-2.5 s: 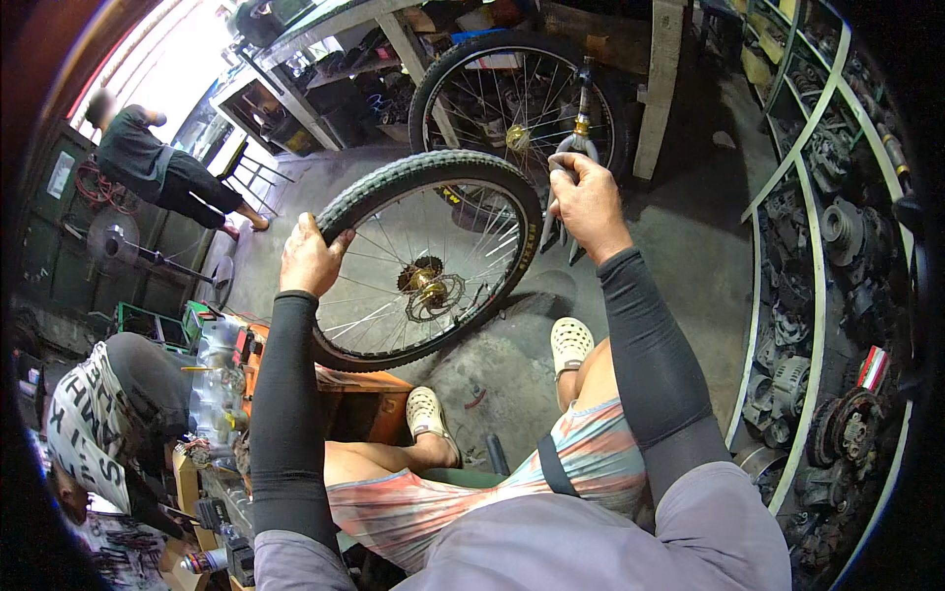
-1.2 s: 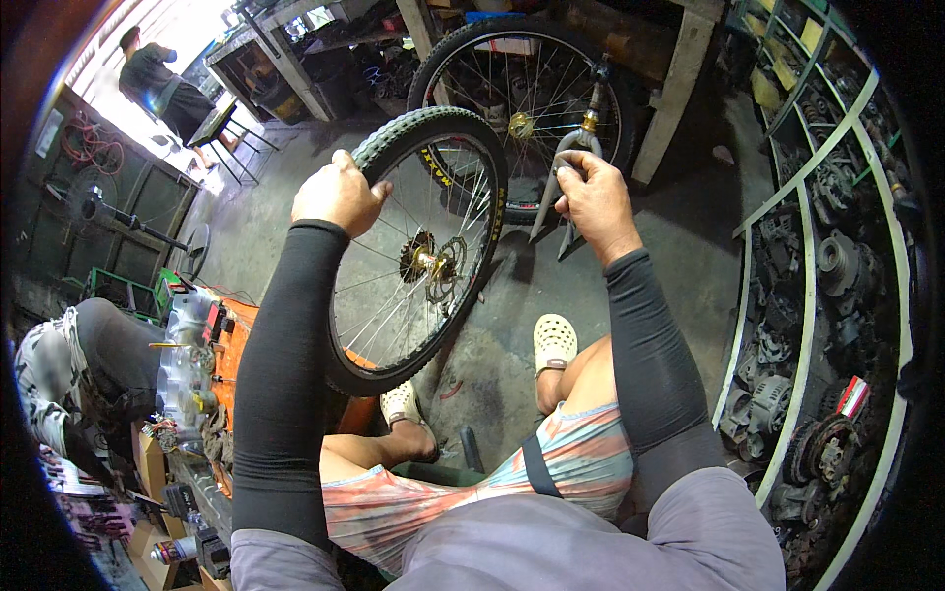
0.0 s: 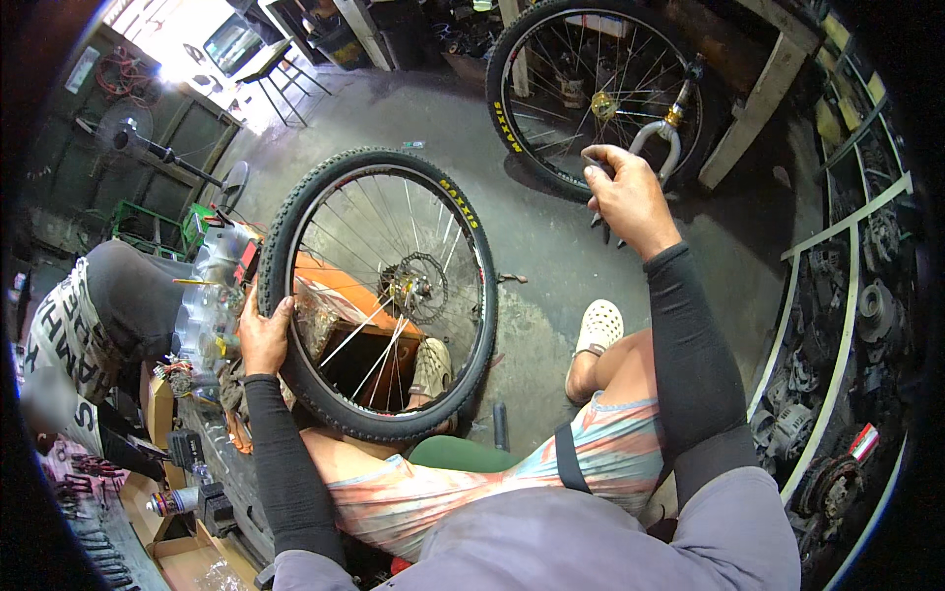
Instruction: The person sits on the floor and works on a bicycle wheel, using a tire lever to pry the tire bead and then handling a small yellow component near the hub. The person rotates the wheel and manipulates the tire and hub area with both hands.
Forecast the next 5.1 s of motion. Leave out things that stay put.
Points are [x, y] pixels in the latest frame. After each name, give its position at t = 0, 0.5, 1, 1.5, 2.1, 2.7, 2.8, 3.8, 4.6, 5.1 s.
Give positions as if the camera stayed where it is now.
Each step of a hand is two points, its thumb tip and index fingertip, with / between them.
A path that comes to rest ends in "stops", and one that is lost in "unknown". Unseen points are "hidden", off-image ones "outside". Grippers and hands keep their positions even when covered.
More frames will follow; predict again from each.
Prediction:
Maxxis bicycle wheel with cassette and disc rotor: [380, 293] [380, 300] [381, 300] [377, 303] [357, 304] [335, 303] [335, 303] [330, 302] [332, 297] [338, 292]
right hand: [590, 169]/[586, 156] [592, 168]/[588, 154] [605, 175]/[603, 160] [588, 198]/[588, 194] [516, 344]/[519, 341] [491, 363]/[490, 356] [492, 364]/[492, 356] [496, 373]/[482, 369] [498, 360]/[489, 355] [500, 349]/[491, 343]

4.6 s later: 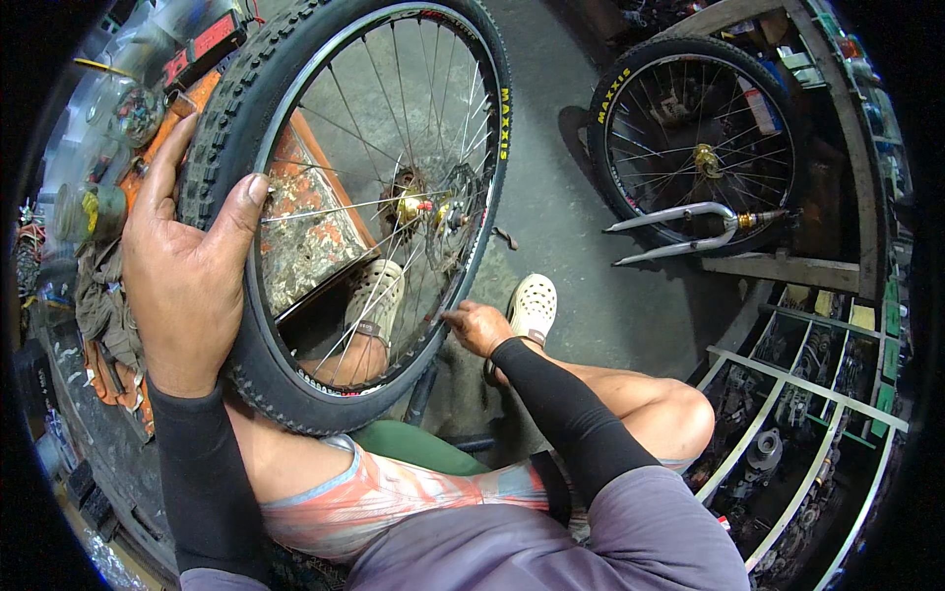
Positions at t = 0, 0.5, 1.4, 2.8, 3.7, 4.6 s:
Maxxis bicycle wheel with cassette and disc rotor: [372, 211] [383, 202] [397, 192] [522, 266] [579, 273] [571, 266]
left hand: [254, 171]/[207, 114] [249, 174]/[204, 115] [247, 178]/[201, 118] [423, 203]/[371, 81] [483, 231]/[495, 105] [454, 238]/[464, 104]
right hand: [456, 322]/[445, 310] [459, 307]/[448, 293] [454, 309]/[440, 294] [546, 367]/[542, 359] [531, 390]/[536, 369] [525, 393]/[536, 370]

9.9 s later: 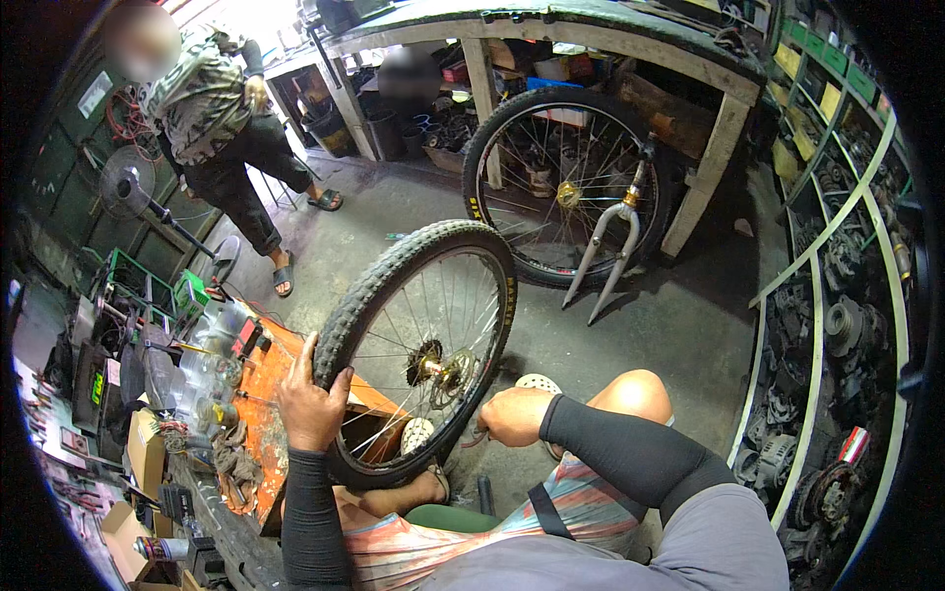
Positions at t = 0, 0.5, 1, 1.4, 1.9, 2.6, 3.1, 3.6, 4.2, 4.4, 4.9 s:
Maxxis bicycle wheel with cassette and disc rotor: [418, 356] [397, 374] [411, 366] [422, 359] stops
right hand: [494, 434]/[499, 431] [500, 430]/[493, 428] [497, 429]/[498, 425] [489, 452]/[495, 428] [490, 454]/[494, 427] [489, 447]/[495, 427] [493, 434]/[493, 431] [489, 451]/[494, 427] stops

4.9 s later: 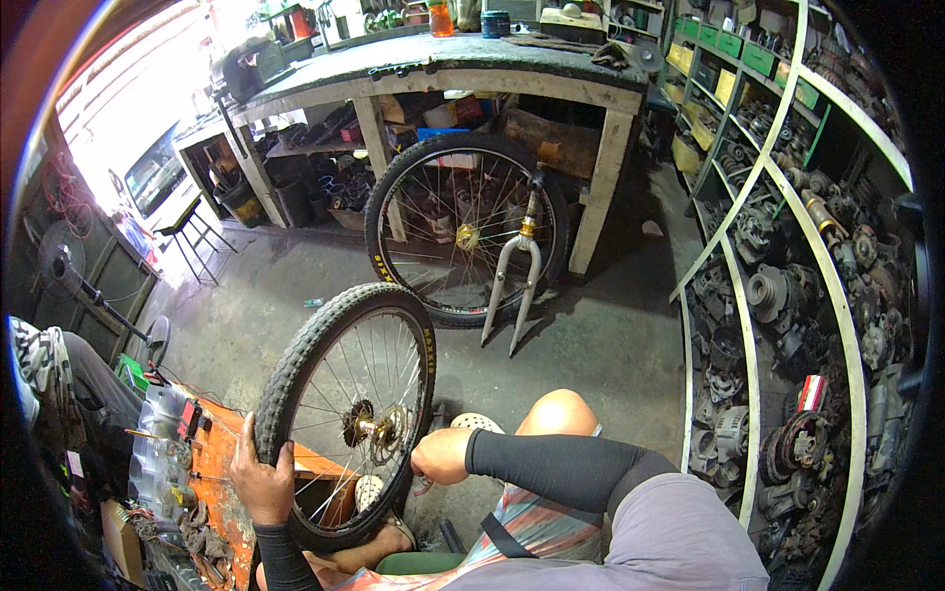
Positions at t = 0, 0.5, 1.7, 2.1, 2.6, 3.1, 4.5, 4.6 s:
Maxxis bicycle wheel with cassette and disc rotor: [350, 417] [350, 416] [350, 418] [341, 415] [345, 405] [342, 404] [291, 435] [290, 437]
left hand: [285, 448]/[249, 414] [285, 447]/[249, 414] [284, 448]/[249, 414] [268, 435]/[238, 403] [263, 422]/[233, 391] [256, 407]/[229, 390] [197, 431]/[176, 430] [194, 434]/[174, 434]
right hand: [436, 494]/[434, 468] [436, 494]/[435, 468] [435, 494]/[435, 469] [433, 466]/[427, 459] [439, 449]/[428, 440] [426, 436]/[418, 429] [466, 369]/[459, 351] [477, 351]/[472, 336]

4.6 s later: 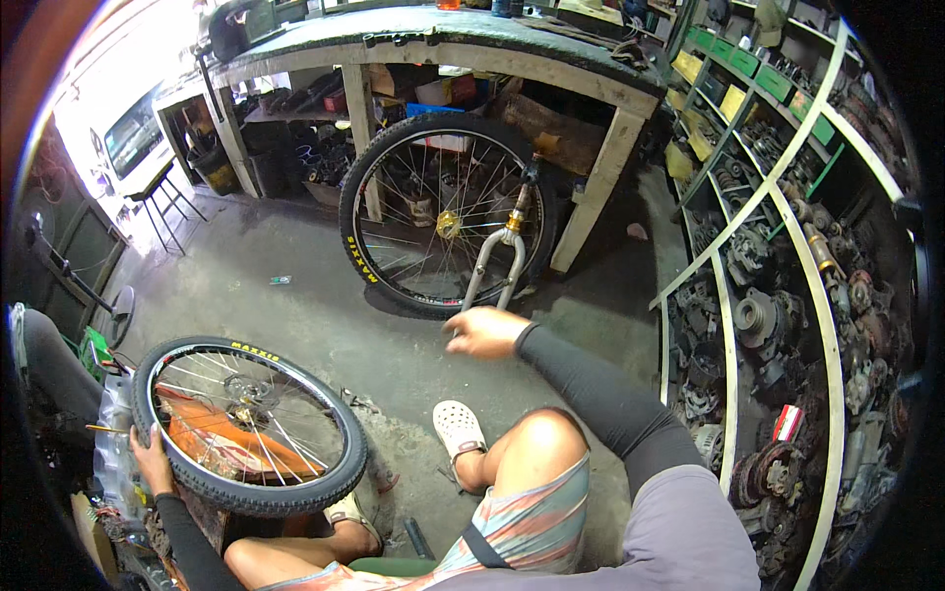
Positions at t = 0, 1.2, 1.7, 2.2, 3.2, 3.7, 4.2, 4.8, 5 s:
silver bicycle fork with black stem: [505, 244] [411, 347] [375, 467] [335, 464] [331, 457] stops
left hand: [150, 427]/[131, 426] [281, 477]/[243, 444] [374, 466]/[360, 448] [366, 443]/[352, 425] stops
right hand: [448, 350]/[443, 331] [411, 331]/[405, 320] [387, 456]/[372, 443] [313, 445]/[334, 420] [318, 441]/[310, 426] [316, 446]/[306, 439] [322, 440]/[310, 429] [316, 449]/[306, 430] [313, 460]/[306, 444]

